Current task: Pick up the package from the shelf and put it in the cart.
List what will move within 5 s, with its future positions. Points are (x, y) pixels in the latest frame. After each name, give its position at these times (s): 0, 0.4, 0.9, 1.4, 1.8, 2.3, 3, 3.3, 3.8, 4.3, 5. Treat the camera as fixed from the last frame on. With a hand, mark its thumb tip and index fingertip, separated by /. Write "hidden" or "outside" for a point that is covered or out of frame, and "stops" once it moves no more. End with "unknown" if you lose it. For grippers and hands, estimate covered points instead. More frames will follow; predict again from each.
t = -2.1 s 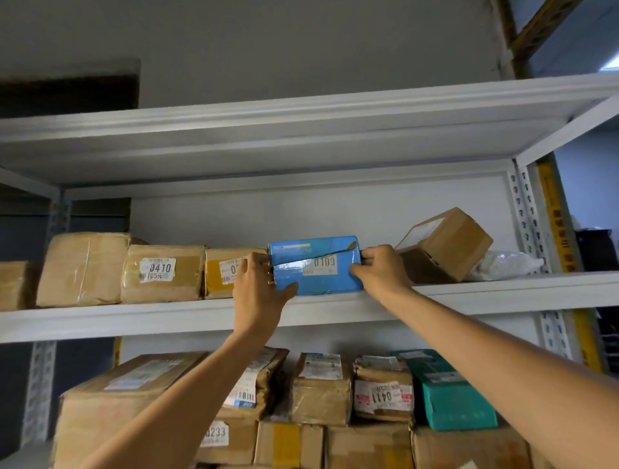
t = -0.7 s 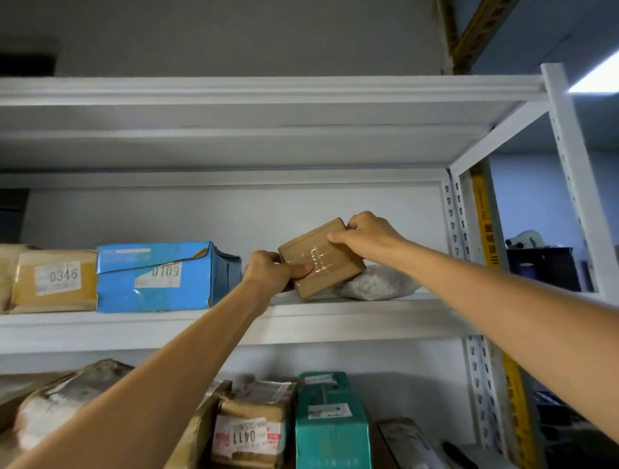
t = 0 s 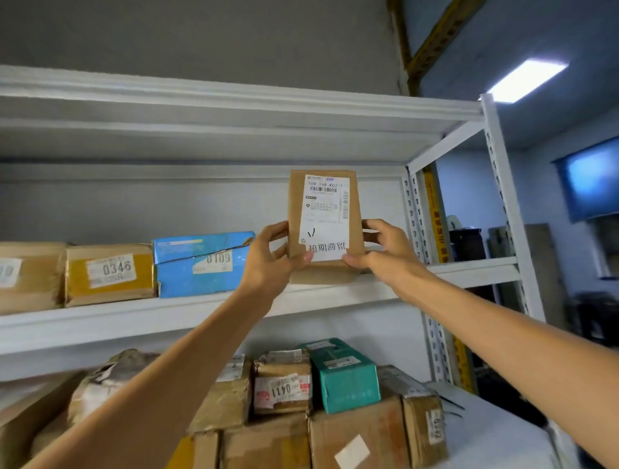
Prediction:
small brown cardboard box with check-marked label: (326, 222) (374, 207) outside hidden hidden hidden hidden hidden hidden hidden hidden
left hand: (313, 258)/(293, 226) (366, 267)/(335, 219) outside unknown
right hand: (341, 261)/(352, 224) (396, 265)/(410, 190) outside unknown

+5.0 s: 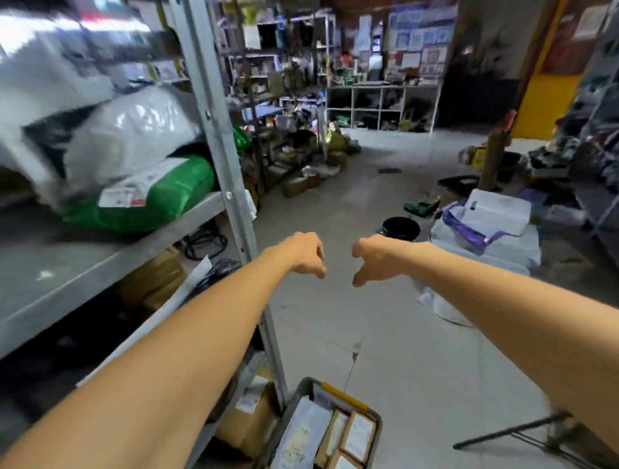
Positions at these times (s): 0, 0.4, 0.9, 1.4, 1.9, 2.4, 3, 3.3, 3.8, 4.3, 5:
left hand: (328, 272)/(323, 260) (98, 408)/(90, 398) unknown
right hand: (351, 280)/(357, 256) (153, 390)/(170, 348) unknown

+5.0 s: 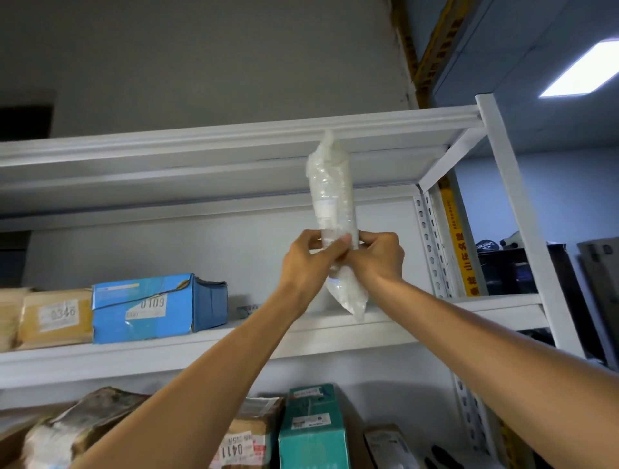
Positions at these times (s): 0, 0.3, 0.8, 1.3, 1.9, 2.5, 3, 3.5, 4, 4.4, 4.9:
white bubble-wrap package: (337, 222) (294, 243) (293, 220) (306, 266) (303, 304) (295, 308) (295, 308) hidden hidden hidden hidden
left hand: (350, 234)/(334, 236) (297, 244)/(303, 249) (327, 237)/(310, 240) (303, 289)/(287, 263) (299, 299)/(292, 302) (261, 319)/(252, 303) outside outside outside outside outside
right hand: (331, 251)/(341, 237) (330, 267)/(308, 237) (315, 271)/(328, 232) (313, 275)/(320, 258) (305, 293)/(328, 286) (288, 306)/(295, 286) outside outside outside outside outside

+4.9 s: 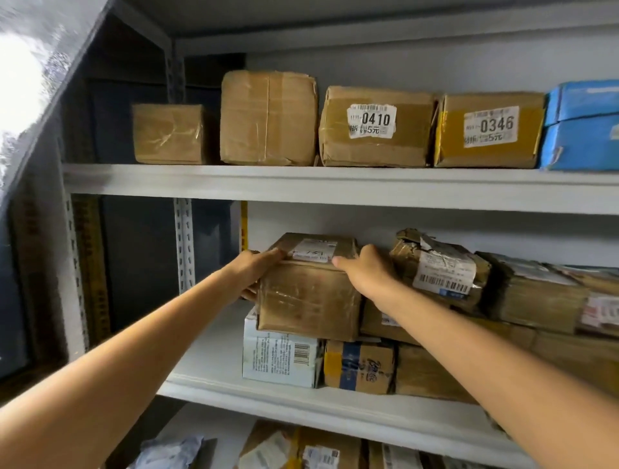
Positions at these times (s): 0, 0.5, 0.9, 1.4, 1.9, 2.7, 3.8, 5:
large brown cardboard box marked 8685: (309, 287) (307, 279) (302, 288) (295, 320) (310, 461) outside hidden hidden
left hand: (289, 247)/(283, 270) (278, 298)/(272, 279) (269, 341)/(262, 299) (257, 384)/(257, 330) outside/(255, 463) outside unknown
right hand: (336, 252)/(351, 254) (331, 308)/(364, 268) (329, 334)/(361, 277) (329, 402)/(338, 322) outside/(362, 444) outside unknown

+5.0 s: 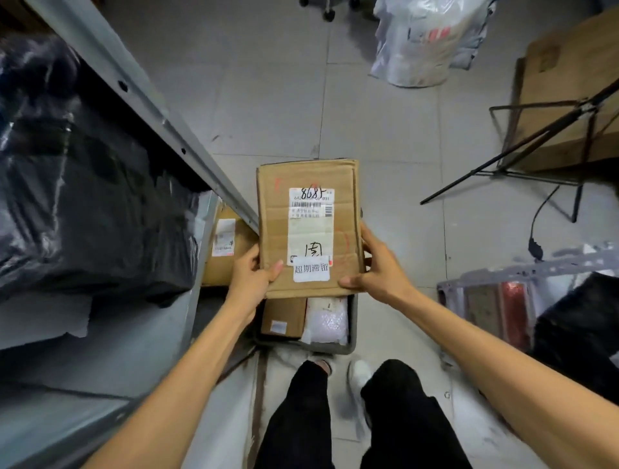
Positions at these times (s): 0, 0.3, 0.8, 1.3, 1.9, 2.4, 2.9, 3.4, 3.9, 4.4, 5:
large brown cardboard box marked 8685: (310, 228) (313, 226) (302, 227) (297, 228) (297, 231) (297, 231) (297, 231) (297, 231) (297, 231) hidden hidden
left hand: (283, 261)/(278, 240) (286, 244)/(281, 227) (284, 238)/(278, 228) (284, 238)/(282, 230) (287, 226)/(283, 217) (317, 173)/(306, 163) (312, 115)/(302, 85) (283, 341)/(218, 195) unknown
right hand: (341, 287)/(351, 219) (334, 263)/(340, 224) (322, 250)/(324, 225) (313, 248)/(318, 229) (314, 229)/(318, 224) (338, 170)/(337, 166) (412, 90)/(383, 40) outside unknown

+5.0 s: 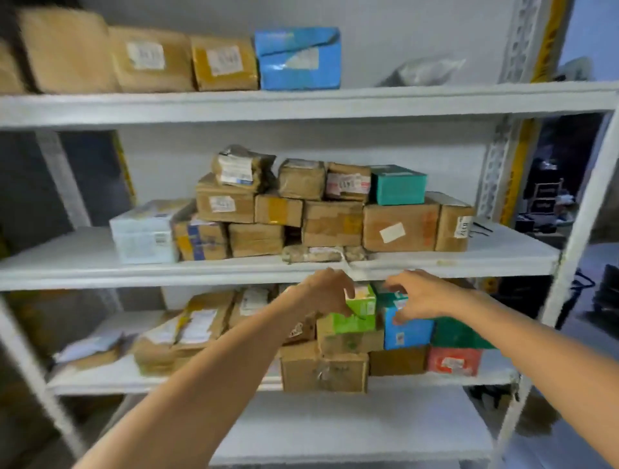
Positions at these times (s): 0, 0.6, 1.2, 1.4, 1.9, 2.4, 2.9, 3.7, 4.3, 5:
pale blue toast carton: (150, 232) (150, 232) (150, 232) (150, 232) (147, 230) (130, 224) (131, 222) (120, 210) (124, 193) (99, 199)
left hand: (351, 313)/(351, 299) (173, 314)/(176, 298) (117, 263)/(117, 251) (110, 250)/(107, 237) (131, 231)/(127, 225) (119, 211)/(117, 214) (116, 215)/(110, 214) (99, 224)/(101, 208) (93, 222)/(86, 191) (73, 218)/(77, 200)
right hand: (390, 323)/(383, 285) (217, 332)/(213, 300) (159, 275)/(166, 245) (162, 248)/(164, 226) (160, 230)/(171, 219) (130, 216)/(149, 219) (133, 222)/(154, 215) (120, 233)/(151, 200) (129, 216)/(149, 197) (91, 206)/(96, 176)

